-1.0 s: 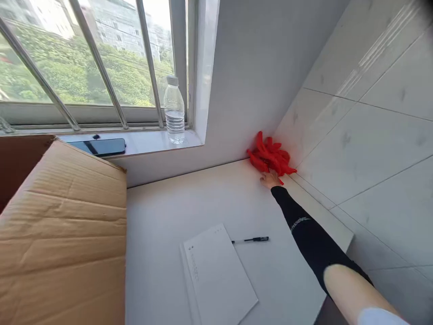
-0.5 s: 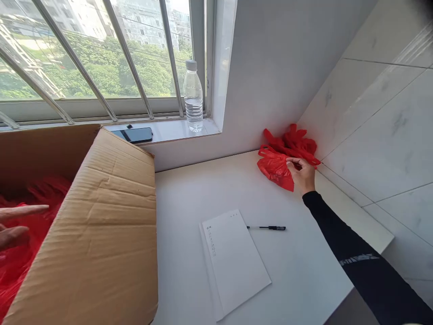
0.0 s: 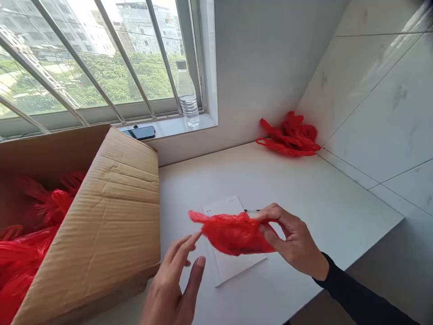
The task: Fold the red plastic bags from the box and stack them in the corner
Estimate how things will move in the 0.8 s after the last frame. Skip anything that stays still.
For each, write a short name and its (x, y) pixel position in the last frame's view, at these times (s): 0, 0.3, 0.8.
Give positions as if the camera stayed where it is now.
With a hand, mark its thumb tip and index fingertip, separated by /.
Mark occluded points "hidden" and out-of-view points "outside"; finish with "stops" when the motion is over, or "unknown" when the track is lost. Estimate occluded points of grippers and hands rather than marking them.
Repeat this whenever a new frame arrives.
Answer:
red plastic bag: (233, 233) (229, 267) (225, 305)
left hand: (206, 261)/(201, 236) (219, 270)/(220, 256) unknown
right hand: (263, 225)/(256, 221) (251, 261)/(242, 256) (253, 278)/(247, 281)

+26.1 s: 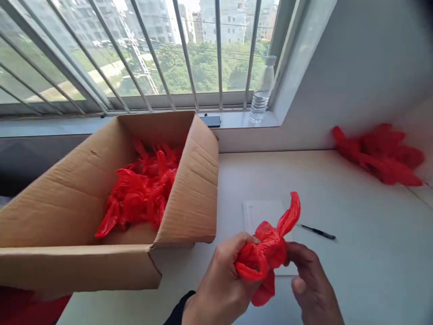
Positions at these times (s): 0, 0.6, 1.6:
red plastic bag: (267, 253) (276, 281) (270, 268)
left hand: (269, 264)/(265, 266) (273, 273)/(269, 279) (252, 248)/(251, 251)
right hand: (291, 276)/(281, 252) (288, 262)/(287, 270) (303, 260)/(301, 259)

